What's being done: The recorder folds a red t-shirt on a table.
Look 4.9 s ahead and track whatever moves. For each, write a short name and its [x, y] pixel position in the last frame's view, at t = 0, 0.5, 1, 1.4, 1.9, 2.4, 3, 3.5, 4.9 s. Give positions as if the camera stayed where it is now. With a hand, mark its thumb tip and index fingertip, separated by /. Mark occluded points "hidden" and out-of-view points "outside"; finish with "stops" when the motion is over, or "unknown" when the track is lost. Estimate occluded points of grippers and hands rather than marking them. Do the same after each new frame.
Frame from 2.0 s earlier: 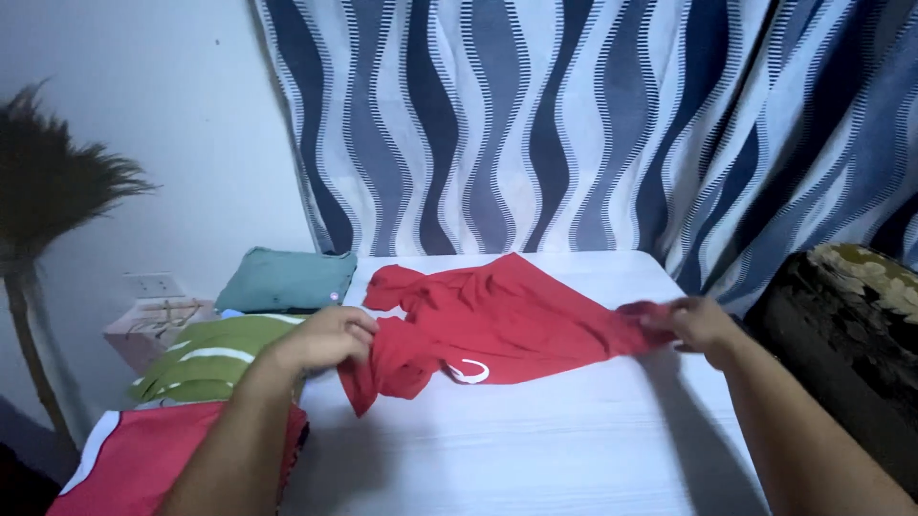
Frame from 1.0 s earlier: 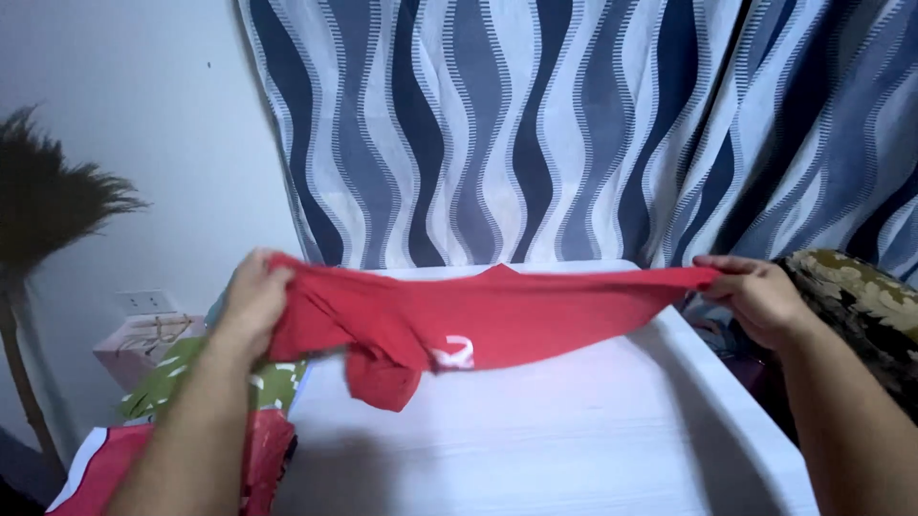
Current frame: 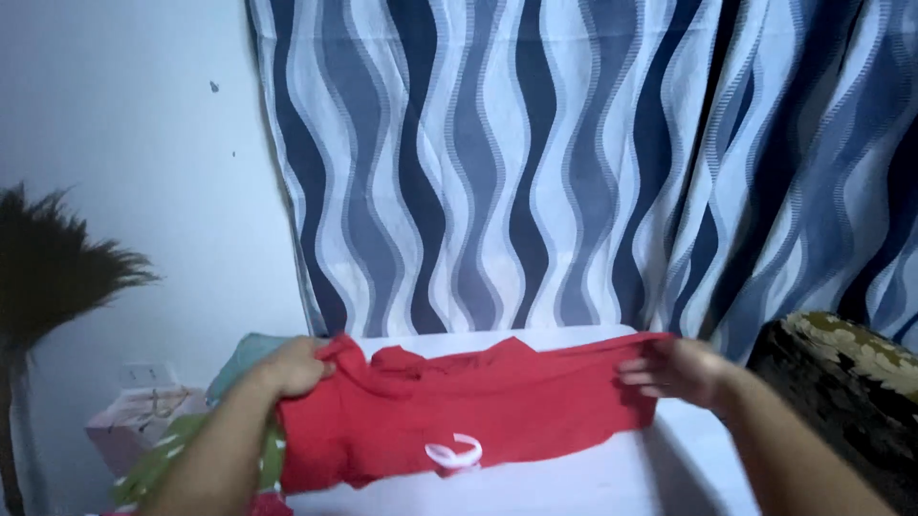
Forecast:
red t-shirt: [473, 406] [435, 253] [461, 356] [466, 357] [457, 362] [436, 377] [431, 391] [459, 375] [458, 359]
left hand: [331, 362]/[330, 354] [245, 225]/[248, 204] [370, 457]/[360, 437] [357, 469]/[359, 448] [363, 477]/[363, 457] [379, 424]/[376, 391] [420, 428]/[409, 394] [413, 385]/[410, 365] [311, 302]/[323, 304]
right hand: [657, 334]/[628, 348] [640, 222]/[636, 192] [614, 370]/[602, 364] [639, 380]/[637, 374] [600, 393]/[599, 397] [475, 462]/[454, 448] [507, 378]/[501, 350] [567, 390]/[555, 351] [620, 330]/[613, 321]

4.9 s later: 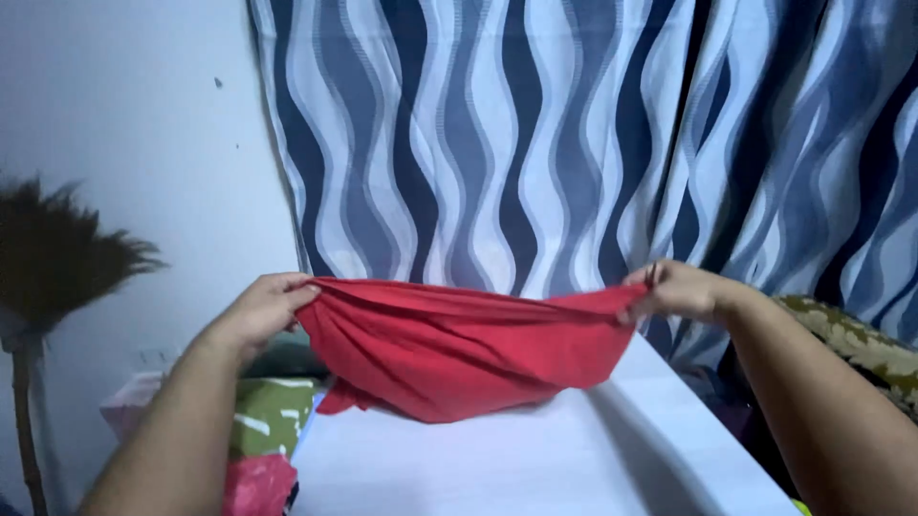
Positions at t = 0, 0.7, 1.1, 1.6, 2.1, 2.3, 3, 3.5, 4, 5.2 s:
red t-shirt: [462, 348] [481, 303] [491, 267] [489, 321] [489, 328] [489, 328] [518, 375] [481, 374] [446, 354] [459, 396]
left hand: [317, 292]/[329, 294] [281, 190]/[290, 186] [272, 132]/[280, 121] [271, 158]/[284, 149] [271, 194]/[288, 193] [264, 211]/[280, 212] [428, 259]/[409, 228] [424, 210]/[431, 211] [283, 202]/[291, 201] [288, 240]/[297, 238]
right hand: [623, 320]/[616, 312] [671, 158]/[665, 151] [710, 120]/[699, 117] [689, 133]/[678, 135] [663, 155]/[648, 171] [691, 147]/[676, 158] [516, 196]/[516, 202] [501, 300]/[498, 296] [611, 367]/[606, 355] [612, 277]/[609, 294]

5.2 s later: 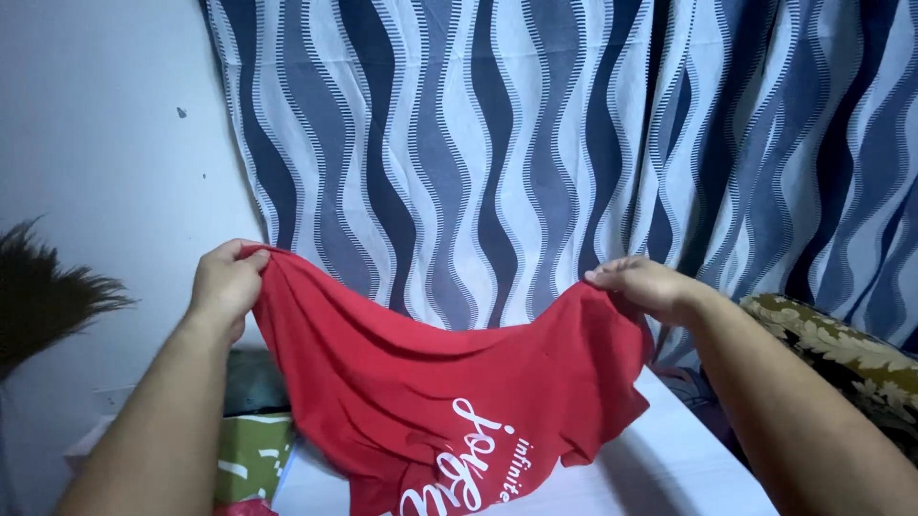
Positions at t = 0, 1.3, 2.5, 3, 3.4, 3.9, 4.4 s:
red t-shirt: [445, 401] [462, 405] [444, 365] [435, 383] [431, 368] [444, 327] [440, 320]
left hand: [265, 254]/[274, 252] [440, 320]/[444, 328] [213, 259]/[219, 253] [197, 258]/[204, 254] [216, 270]/[221, 268] [232, 272]/[240, 275] [227, 241]/[235, 235]
right hand: [589, 276]/[587, 293] [514, 338]/[507, 321] [653, 263]/[644, 243] [653, 332]/[635, 329] [644, 273]/[661, 280] [694, 228]/[695, 217] [669, 205]/[654, 193]

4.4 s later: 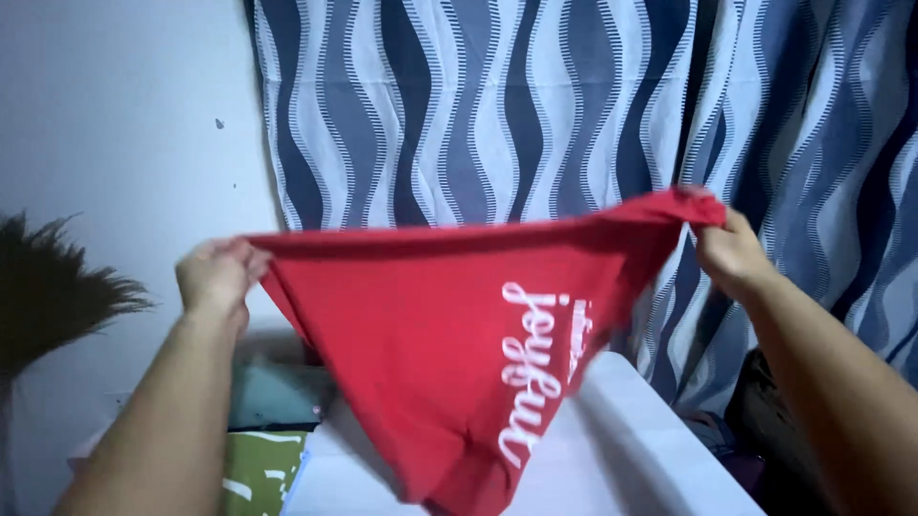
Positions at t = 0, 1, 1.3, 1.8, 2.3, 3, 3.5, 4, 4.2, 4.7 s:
red t-shirt: [456, 337] [475, 404] [446, 291] [488, 394] [476, 396] [468, 399] [454, 403] [467, 417] [472, 417] [480, 430]
left hand: [246, 250]/[254, 244] [304, 297]/[311, 298] [229, 165]/[238, 176] [303, 421]/[308, 417] [311, 479]/[304, 475] [336, 481]/[327, 468] [424, 479]/[406, 462] outside outside/[626, 513] outside
right hand: [692, 227]/[676, 214] [651, 295]/[635, 305] [699, 196]/[689, 191] [696, 425]/[699, 392] [646, 487]/[658, 456] [628, 479]/[627, 447] [673, 492]/[656, 455] [682, 491]/[686, 485] [684, 495]/[696, 486] outside/[763, 512]

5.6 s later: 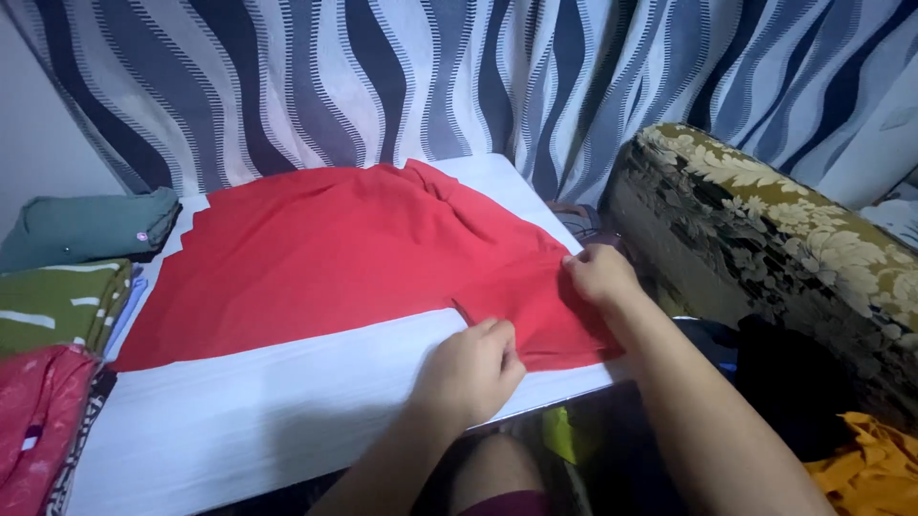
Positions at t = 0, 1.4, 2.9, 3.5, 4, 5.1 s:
red t-shirt: [356, 261] [378, 253] [398, 292] [404, 290] [409, 276] [395, 279]
left hand: [513, 361]/[505, 356] [307, 281]/[259, 250] [254, 237]/[241, 237] [241, 209]/[236, 213] [257, 204]/[239, 196] [235, 178]/[230, 176]
right hand: [563, 261]/[573, 268] [527, 207]/[539, 215] [509, 176]/[526, 176] [500, 176]/[512, 177] [540, 150]/[547, 154] [478, 173]/[485, 167]

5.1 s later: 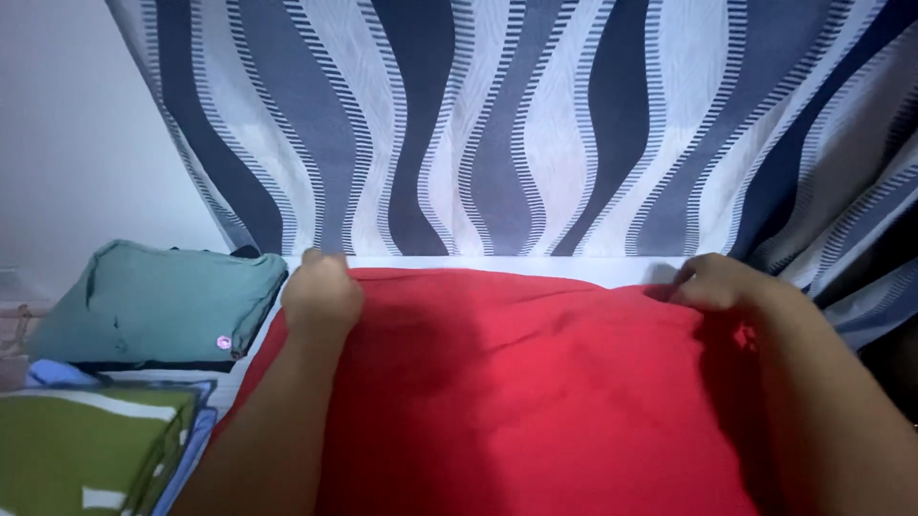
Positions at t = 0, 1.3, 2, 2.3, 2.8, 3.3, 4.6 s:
red t-shirt: [516, 416] [527, 410] [532, 401] [524, 411] stops
left hand: [341, 277]/[335, 268] [368, 280]/[325, 234] [388, 274]/[353, 268] [391, 279]/[363, 278] [408, 327]/[374, 291] [436, 396]/[401, 360] outside/[317, 507]
right hand: [676, 302]/[680, 285] [709, 285]/[761, 250] [748, 285]/[781, 273] [654, 304]/[674, 295] [640, 361]/[688, 313] [637, 412]/[666, 365] outside/[706, 510]

